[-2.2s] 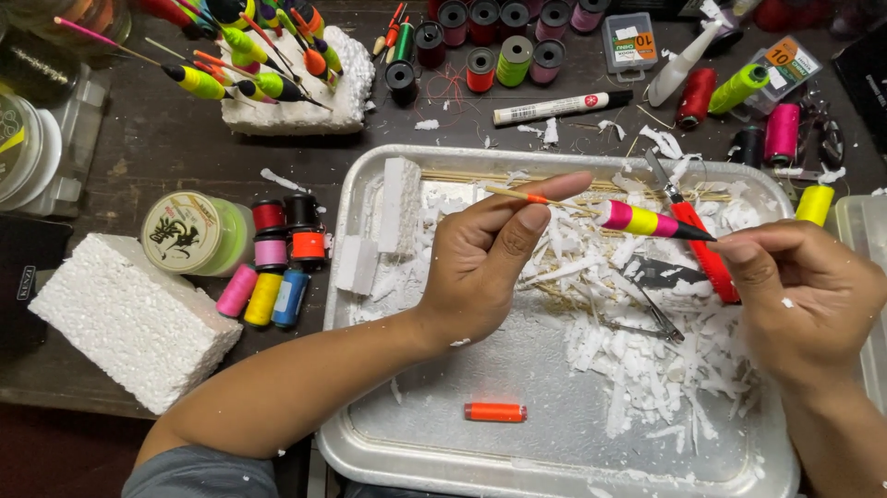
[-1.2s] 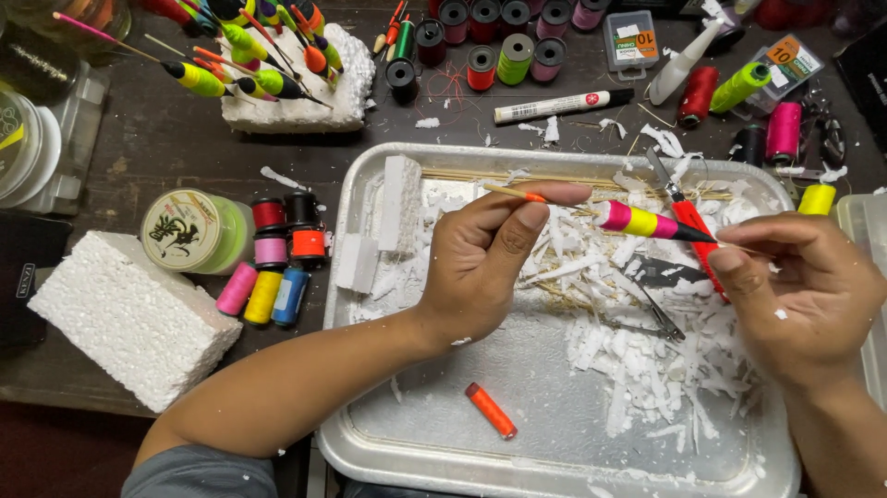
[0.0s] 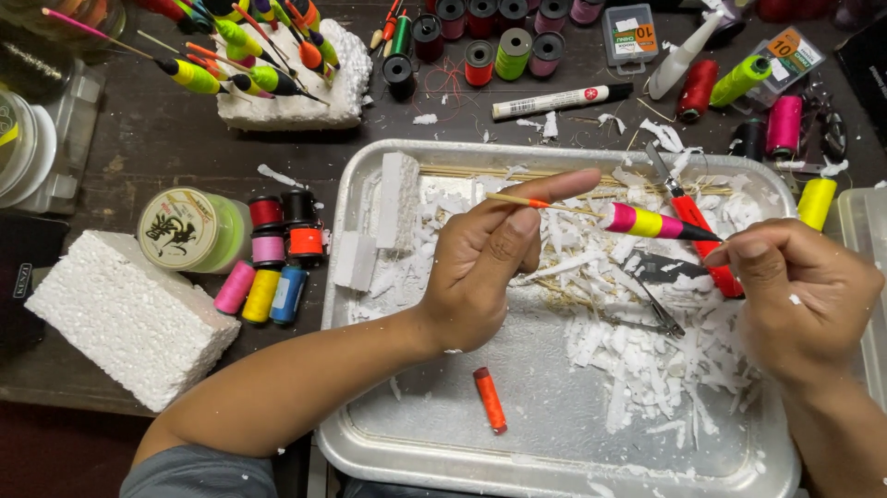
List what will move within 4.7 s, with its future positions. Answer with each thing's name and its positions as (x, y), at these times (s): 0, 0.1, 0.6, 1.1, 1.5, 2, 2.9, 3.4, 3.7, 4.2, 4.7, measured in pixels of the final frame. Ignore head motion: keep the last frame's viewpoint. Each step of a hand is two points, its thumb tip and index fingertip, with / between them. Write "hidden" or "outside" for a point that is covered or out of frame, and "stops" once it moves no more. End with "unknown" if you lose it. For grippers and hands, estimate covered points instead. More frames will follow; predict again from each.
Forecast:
pink, yellow and black fishing float: (635, 220) (635, 221) (635, 222) (637, 224) (646, 227) (646, 232) (651, 222) (652, 225) (652, 225) (658, 223) (659, 226)
left hand: (529, 217)/(580, 180) (529, 218)/(582, 179) (531, 218)/(584, 182) (535, 221)/(585, 191) (539, 226)/(593, 195) (543, 224)/(592, 201) (537, 216)/(583, 189) (539, 215)/(586, 189) (538, 215)/(584, 192) (532, 219)/(538, 207) (538, 221)/(541, 209)
right hand: (739, 233)/(725, 254) (749, 230)/(724, 255) (750, 236)/(717, 280) (743, 232)/(736, 239) (760, 228)/(737, 254) (763, 229)/(732, 288) (774, 229)/(754, 249) (779, 231)/(744, 268) (766, 238)/(770, 230) (781, 229)/(772, 236) (773, 226)/(760, 243)

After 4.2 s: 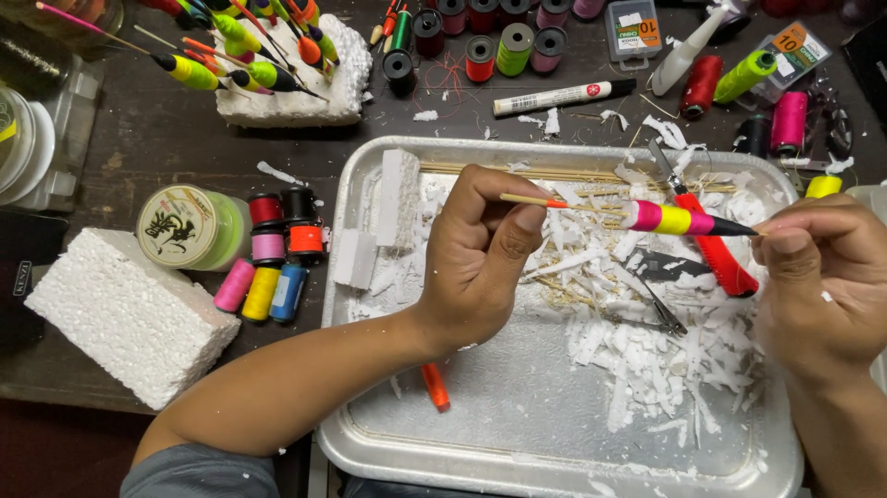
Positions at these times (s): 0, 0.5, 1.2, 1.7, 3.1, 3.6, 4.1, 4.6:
pink, yellow and black fishing float: (660, 219) (661, 222) (654, 220) (643, 210) (641, 215) (638, 209) (640, 214) (628, 213)
left hand: (532, 215)/(539, 202) (539, 217)/(542, 204) (537, 209)/(548, 195) (528, 196)/(542, 183) (528, 197)/(537, 186) (523, 198)/(533, 183) (525, 200)/(535, 184) (520, 190)/(528, 175)
right hand: (785, 225)/(776, 232) (777, 222)/(763, 240) (774, 225)/(738, 260) (744, 227)/(754, 226) (752, 227)/(723, 275) (748, 223)/(754, 229) (763, 224)/(744, 244) (742, 228)/(713, 268)

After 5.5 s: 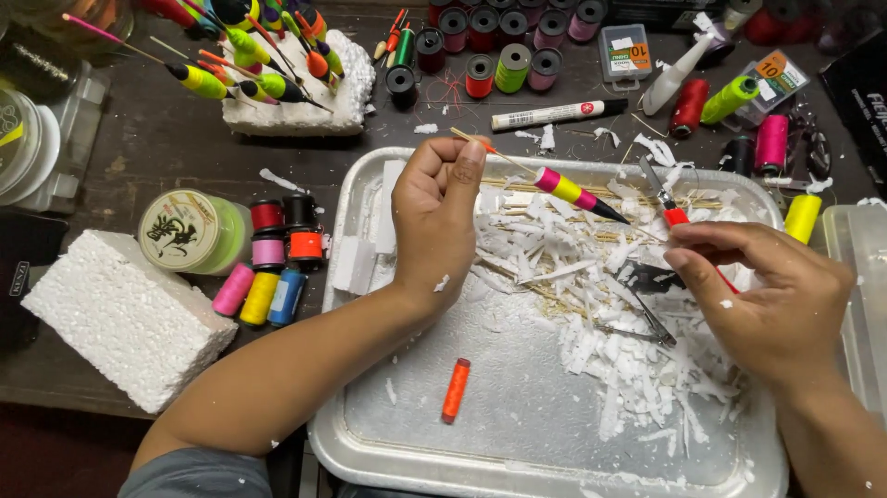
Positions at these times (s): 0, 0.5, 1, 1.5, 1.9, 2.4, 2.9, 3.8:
pink, yellow and black fishing float: (557, 184) (565, 186) (581, 188) (583, 191) (583, 192) (592, 191) (588, 197) (600, 198)
right hand: (668, 251)/(680, 232) (666, 250)/(678, 246) (694, 235)/(685, 248) (702, 232)/(682, 257) (673, 247)/(681, 241) (708, 229)/(688, 260) (673, 246)/(688, 246) (699, 235)/(696, 241)

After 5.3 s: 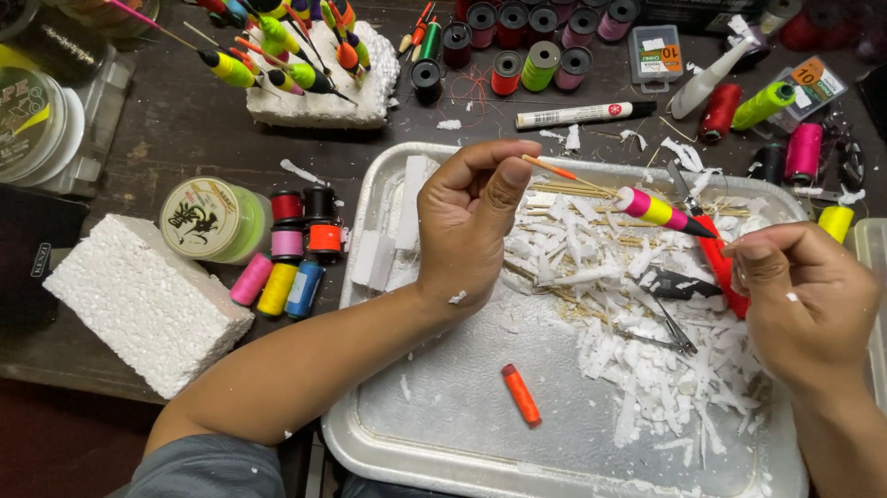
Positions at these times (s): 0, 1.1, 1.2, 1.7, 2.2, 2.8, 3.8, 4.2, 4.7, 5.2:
right hand: (749, 237)/(740, 249) (727, 242)/(728, 231) (710, 248)/(724, 236) (726, 240)/(720, 244) (735, 240)/(720, 252) (742, 240)/(720, 272) (728, 244)/(737, 242) (733, 240)/(732, 247) (737, 245)/(722, 260) (743, 245)/(717, 291)

